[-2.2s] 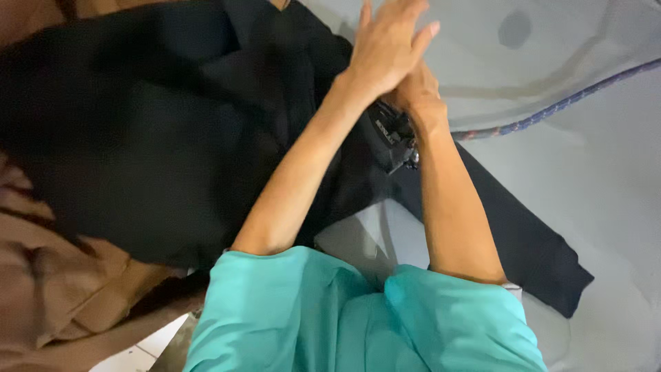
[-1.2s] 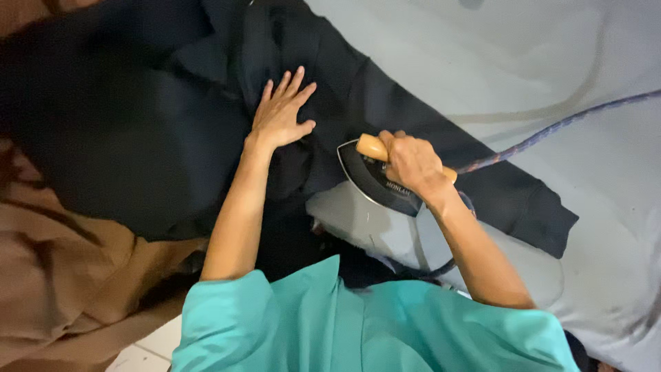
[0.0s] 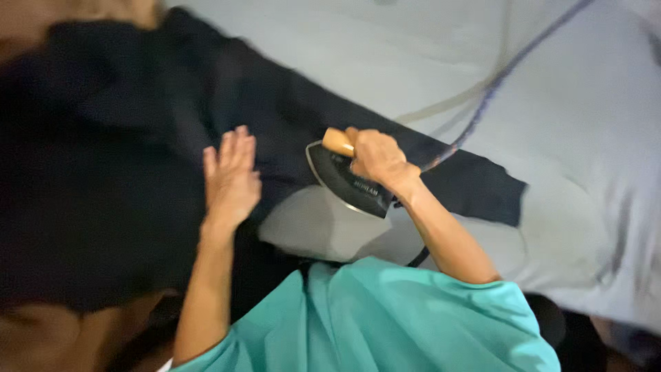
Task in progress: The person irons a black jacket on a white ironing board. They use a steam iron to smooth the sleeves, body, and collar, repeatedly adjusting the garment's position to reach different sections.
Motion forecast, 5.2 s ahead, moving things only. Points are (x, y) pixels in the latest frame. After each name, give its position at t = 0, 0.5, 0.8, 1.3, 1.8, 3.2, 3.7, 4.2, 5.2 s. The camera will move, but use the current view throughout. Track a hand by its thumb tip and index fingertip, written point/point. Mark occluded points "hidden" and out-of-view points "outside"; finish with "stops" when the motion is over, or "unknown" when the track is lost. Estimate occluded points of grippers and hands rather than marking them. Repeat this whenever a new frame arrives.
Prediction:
black jacket: (186, 165) (182, 158) (179, 159) (173, 161) (174, 145) (313, 174) (306, 168) (302, 177) (272, 171)
steam iron with wooden handle: (353, 174) (469, 205) (419, 203) (402, 191) (543, 210) (545, 229) stops
left hand: (253, 176)/(246, 139) (231, 166)/(229, 137) (233, 166)/(231, 138) (258, 157)/(240, 129) (272, 85)/(278, 70) (293, 102)/(289, 96) (318, 104)/(310, 96) (341, 153)/(339, 143) (320, 94)/(317, 81)
right hand: (359, 162)/(350, 136) (485, 189)/(480, 176) (421, 205)/(414, 184) (407, 189)/(401, 158) (565, 203)/(573, 180) (494, 267)/(492, 274) (378, 233)/(388, 210) (358, 177)/(382, 147) (425, 151)/(431, 131)

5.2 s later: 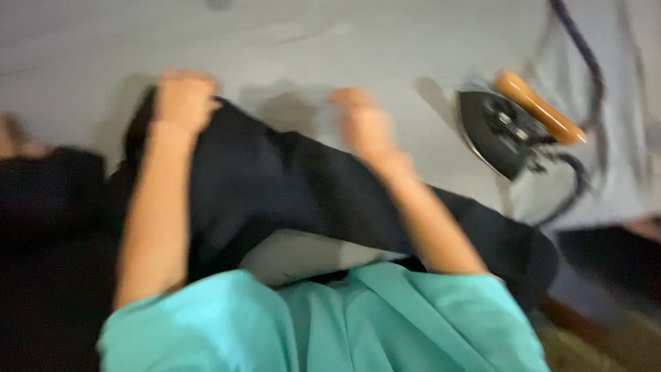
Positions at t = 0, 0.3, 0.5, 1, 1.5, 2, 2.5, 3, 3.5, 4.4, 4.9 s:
black jacket: (212, 196) (212, 205) (202, 201) (198, 208) (192, 223) (113, 229) (226, 229) (194, 212) (224, 140) (220, 127) (160, 122)
steam iron with wooden handle: (511, 126) (506, 125) (495, 124) (269, 128) (301, 107) (491, 86) (510, 79) stops
left hand: (218, 100)/(207, 88) (227, 107)/(227, 97) (221, 101)/(194, 77) (201, 107)/(180, 100) (162, 115)/(143, 132) (234, 10)/outside (414, 277)/(418, 269) (356, 287)/(362, 277) (147, 261)/(134, 262) unknown
right hand: (341, 111)/(335, 87) (515, 113)/(525, 79) (504, 104)/(507, 83) (262, 105)/(250, 92) (294, 95)/(271, 75) (496, 61)/(502, 12) (274, 114)/(271, 90) (302, 13)/outside outside outside (329, 232)/(313, 219)

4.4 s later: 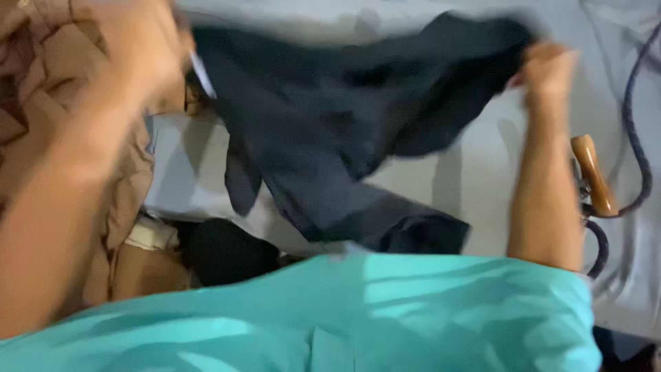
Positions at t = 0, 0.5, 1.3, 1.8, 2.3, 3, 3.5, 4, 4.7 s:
black jacket: (330, 124) (281, 104) (276, 126) (309, 120) (167, 197) (242, 179) (225, 185) (219, 180) (219, 180)
steam iron with wooden handle: (589, 181) (589, 181) (589, 181) (589, 181) (589, 181) (589, 181) (554, 184) (463, 186) (315, 159)
right hand: (518, 42)/(516, 53) (377, 239)/(367, 224) (350, 40)/(334, 22) (552, 110)/(549, 104) (371, 224)/(377, 210) (459, 211)/(461, 198) (572, 180)/(577, 172) (472, 180)/(467, 169) (311, 154)/(305, 145)

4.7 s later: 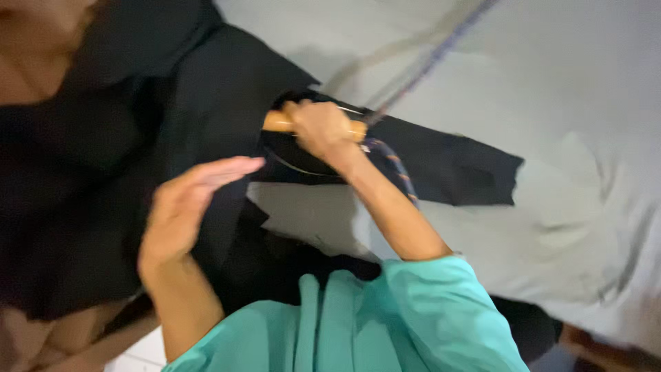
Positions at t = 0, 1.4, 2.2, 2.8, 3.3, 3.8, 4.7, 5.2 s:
black jacket: (196, 145) (183, 50) (205, 179) (192, 176) (177, 179) (178, 177) (157, 144) (197, 182)
steam iron with wooden handle: (310, 139) (605, 235) (555, 234) (467, 161) (401, 181) (284, 158) (583, 226) (596, 227)
left hand: (204, 183)/(242, 165) outside (327, 216)/(320, 204) (324, 172)/(312, 134) (257, 177)/(221, 133) (242, 182)/(215, 144) (212, 139)/(211, 119) (194, 126)/(190, 120)
right hand: (306, 126)/(300, 115) (544, 129)/(552, 119) (558, 220)/(565, 200) (471, 139)/(477, 124) (405, 173)/(401, 163) (285, 148)/(274, 134) (587, 202)/(604, 195) (527, 168)/(531, 171)

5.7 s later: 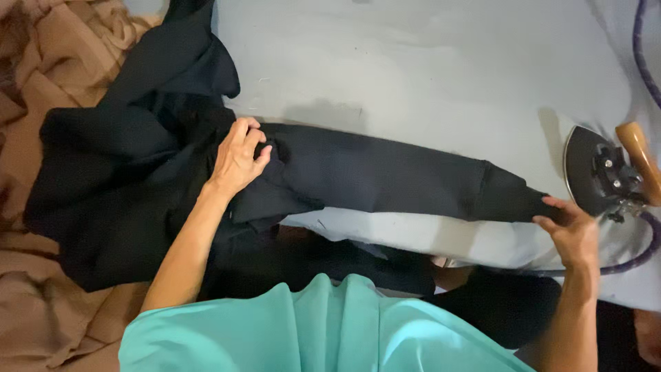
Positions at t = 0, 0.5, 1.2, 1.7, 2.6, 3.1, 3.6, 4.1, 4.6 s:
black jacket: (196, 170) (198, 168) (198, 187) (202, 179) (234, 151) (232, 166) (219, 176) (231, 170) (194, 173)
steam iron with wooden handle: (609, 170) (609, 170) (609, 170) (609, 170) (609, 170) (609, 170) (590, 173) (489, 172) (449, 179)
left hand: (269, 149)/(262, 137) (264, 149)/(260, 140) (314, 248)/(314, 212) (269, 221)/(274, 211) (292, 120)/(287, 91) (465, 198)/(468, 165) (475, 190)/(472, 153) (371, 158)/(366, 131) (277, 140)/(260, 116)
right hand: (538, 214)/(545, 201) (587, 223)/(594, 218) (569, 231)/(565, 226) (546, 214)/(551, 203) (539, 176)/(537, 179) (563, 167)/(582, 157) (602, 177)/(613, 166) (502, 159)/(506, 146) (457, 173)/(447, 161)

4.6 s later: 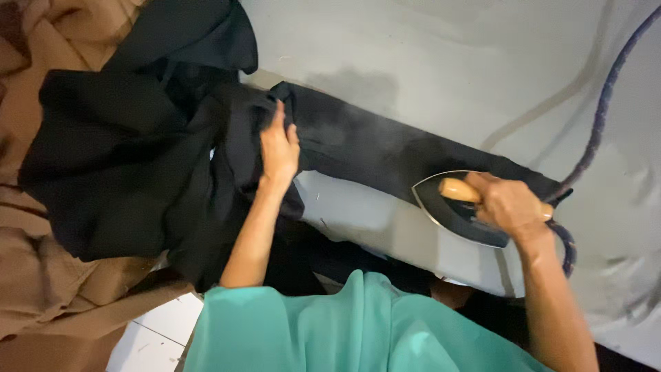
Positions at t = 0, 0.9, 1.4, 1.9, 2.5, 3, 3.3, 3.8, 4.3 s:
black jacket: (207, 150) (229, 143) (234, 165) (230, 159) (233, 160) (231, 183) (245, 178) (241, 192) (244, 167)
steam iron with wooden handle: (470, 207) (377, 164) (355, 145) (353, 148) (351, 145) (350, 143) (352, 143) (357, 137) (357, 144)
left hand: (296, 128)/(282, 100) (281, 119)/(281, 110) (246, 91)/(248, 77) (136, 96)/(132, 93) (156, 81)/(148, 58) unknown
right hand: (479, 198)/(471, 183) (393, 162)/(385, 148) (374, 137)/(367, 124) (370, 138)/(364, 126) (366, 133)/(360, 123) (365, 129)/(358, 118) (366, 126)/(360, 114) (370, 131)/(366, 118) (366, 134)/(360, 121)

